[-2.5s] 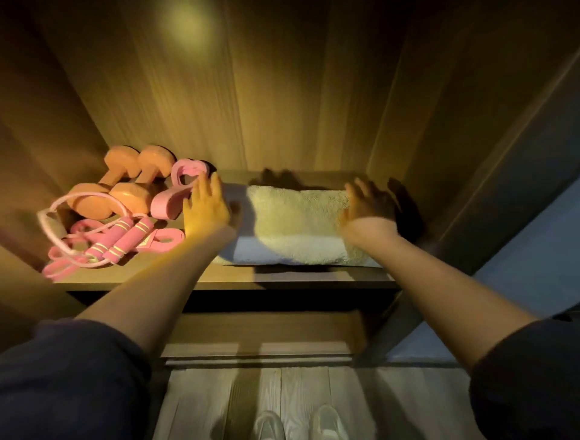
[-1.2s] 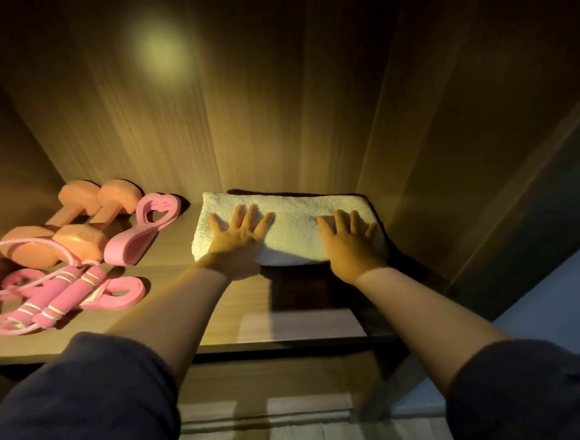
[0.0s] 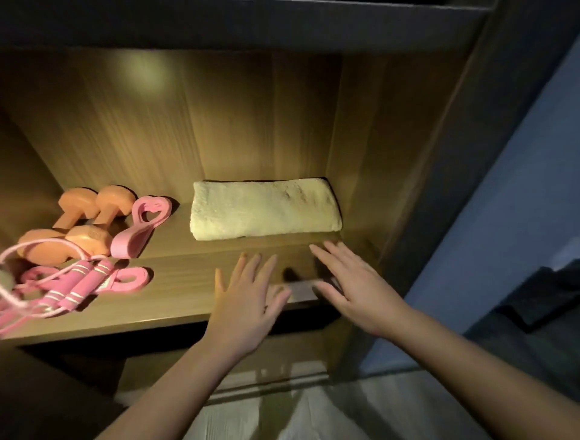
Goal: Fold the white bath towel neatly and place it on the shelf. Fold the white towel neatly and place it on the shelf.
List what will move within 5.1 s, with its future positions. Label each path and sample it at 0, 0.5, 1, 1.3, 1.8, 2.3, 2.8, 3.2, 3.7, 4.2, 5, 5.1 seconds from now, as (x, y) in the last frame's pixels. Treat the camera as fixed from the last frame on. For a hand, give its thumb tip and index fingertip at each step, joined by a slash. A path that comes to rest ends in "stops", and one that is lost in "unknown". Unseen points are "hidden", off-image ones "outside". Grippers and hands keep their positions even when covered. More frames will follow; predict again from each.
white bath towel: hidden (558, 227) (558, 227) (558, 227) (558, 227) (558, 227) (558, 227) (558, 227) (516, 189) (533, 187) outside outside
left hand: (288, 284)/(274, 250) (380, 356)/(370, 317) outside/(553, 286) outside outside outside outside/(571, 174) (534, 187)/(504, 173) (561, 182)/(547, 179) outside/(568, 177) outside outside
right hand: (315, 279)/(311, 244) (406, 346)/(398, 306) outside outside outside outside outside (547, 178)/(518, 165) (556, 169)/(536, 169) (577, 178)/(546, 170) outside outside

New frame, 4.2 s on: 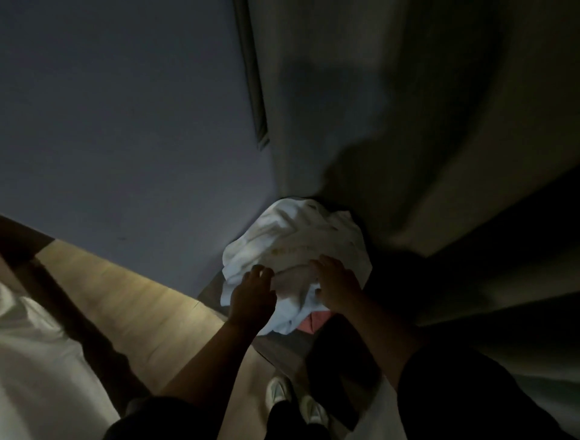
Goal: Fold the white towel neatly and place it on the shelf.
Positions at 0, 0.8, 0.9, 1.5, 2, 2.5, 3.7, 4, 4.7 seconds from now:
white bath towel: (295, 263) (322, 284) (323, 293) (212, 319) (231, 271) (289, 184) hidden hidden outside
left hand: (274, 286)/(272, 270) (297, 268)/(280, 269) (284, 241)/(263, 242) unknown
right hand: (310, 287)/(310, 258) (345, 273)/(344, 259) (350, 240)/(360, 236) (88, 321)/(78, 41) outside unknown

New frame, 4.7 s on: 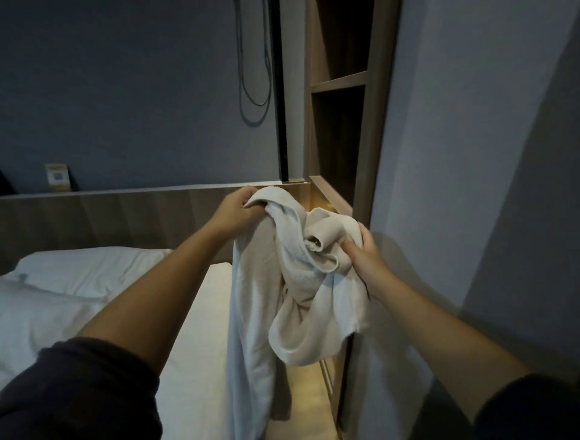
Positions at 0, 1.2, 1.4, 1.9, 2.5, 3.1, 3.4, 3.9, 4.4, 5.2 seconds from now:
white bath towel: (285, 286) (283, 199) (289, 197) (292, 204) (264, 232) (265, 244) (263, 247) (267, 257) (274, 260) (260, 258)
left hand: (268, 204)/(268, 200) (281, 166)/(282, 164) (288, 166)/(290, 166) (300, 178)/(303, 176) (267, 194)/(267, 193) (270, 197)/(272, 199) (281, 203)/(283, 206) (282, 214)/(280, 223) (289, 204)/(290, 213) (284, 224)/(278, 228)
right hand: (338, 233)/(352, 220) (301, 182)/(310, 181) (305, 183)/(311, 177) (308, 190)/(315, 187) (276, 222)/(291, 219) (279, 243)/(297, 234) (263, 238)/(277, 233) (292, 233)/(291, 240) (292, 270)/(299, 274) (279, 228)/(281, 233)

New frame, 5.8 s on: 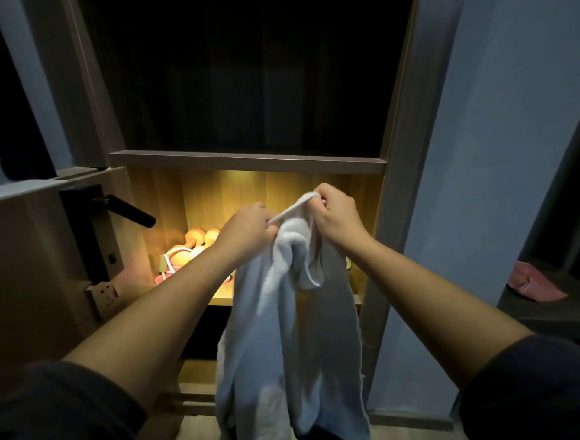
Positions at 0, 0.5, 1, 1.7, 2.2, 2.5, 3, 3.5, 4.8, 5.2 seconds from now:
white bath towel: (290, 322) (295, 312) (297, 314) (304, 307) (302, 313) (309, 312) (289, 303) (294, 313) (298, 313) (293, 313)
left hand: (275, 219)/(271, 234) (232, 229)/(235, 230) (295, 204)/(298, 199) (253, 217)/(247, 225) (302, 201)/(292, 204) (281, 232)/(270, 242) (250, 212)/(241, 227) (251, 196)/(256, 206) (242, 247)/(229, 262) (249, 213)/(245, 220)
right hand: (313, 195)/(310, 208) (371, 183)/(365, 191) (294, 225)/(291, 212) (345, 190)/(343, 198) (307, 203)/(311, 218) (320, 200)/(320, 210) (337, 200)/(336, 210) (319, 240)/(324, 229) (332, 207)/(339, 226) (335, 214)/(336, 226)

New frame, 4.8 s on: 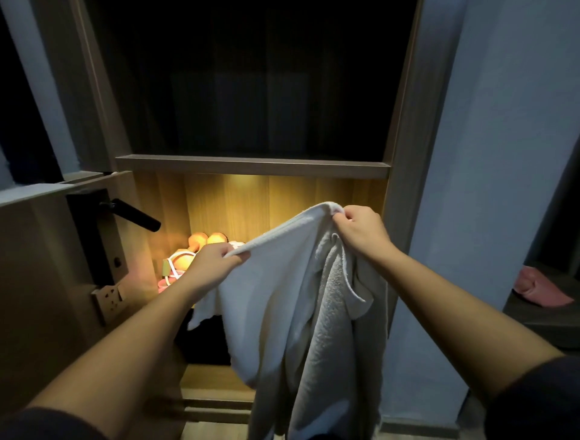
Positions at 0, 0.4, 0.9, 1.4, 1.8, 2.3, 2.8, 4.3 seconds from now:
white bath towel: (304, 318) (298, 318) (291, 338) (296, 335) (309, 331) (295, 340) (296, 335) (276, 301)
left hand: (247, 251)/(235, 266) (254, 217)/(251, 224) (297, 232)/(294, 229) (258, 233)/(250, 248) (280, 181)/(277, 198) (300, 216)/(300, 228) (289, 229)/(300, 217) (217, 153)/(212, 154)
right hand: (337, 211)/(344, 230) (340, 218)/(342, 230) (298, 244)/(305, 257) (326, 234)/(330, 246) (325, 208)/(332, 216) (320, 219)/(314, 217) (307, 219)/(303, 217) (341, 262)/(325, 263)

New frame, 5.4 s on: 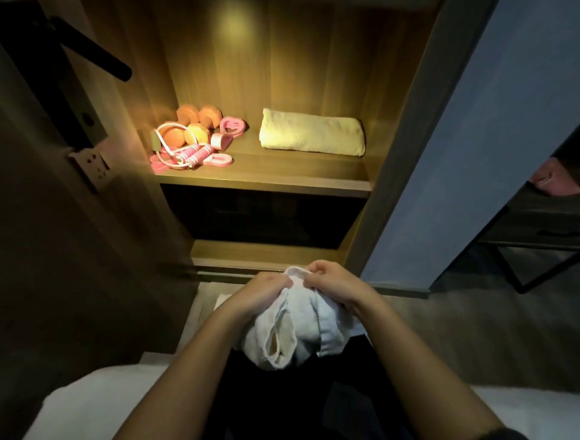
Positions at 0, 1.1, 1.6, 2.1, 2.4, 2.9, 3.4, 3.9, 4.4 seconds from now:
white bath towel: (292, 319) (308, 320) (304, 330) (302, 328) (299, 324) (294, 311) (294, 313) (293, 311) (305, 330)
left hand: (291, 287)/(299, 297) (280, 303)/(284, 292) (318, 290)/(323, 269) (308, 303)/(295, 312) (290, 287)/(290, 290) (277, 275)/(275, 279) (278, 276)/(276, 284) (281, 276)/(274, 283) (307, 319)/(312, 316)
right hand: (302, 283)/(304, 284) (335, 269)/(323, 274) (307, 303)/(299, 307) (319, 305)/(313, 300) (326, 315)/(322, 296) (344, 325)/(338, 287) (332, 312)/(319, 308) (323, 325)/(317, 300) (327, 287)/(317, 283)

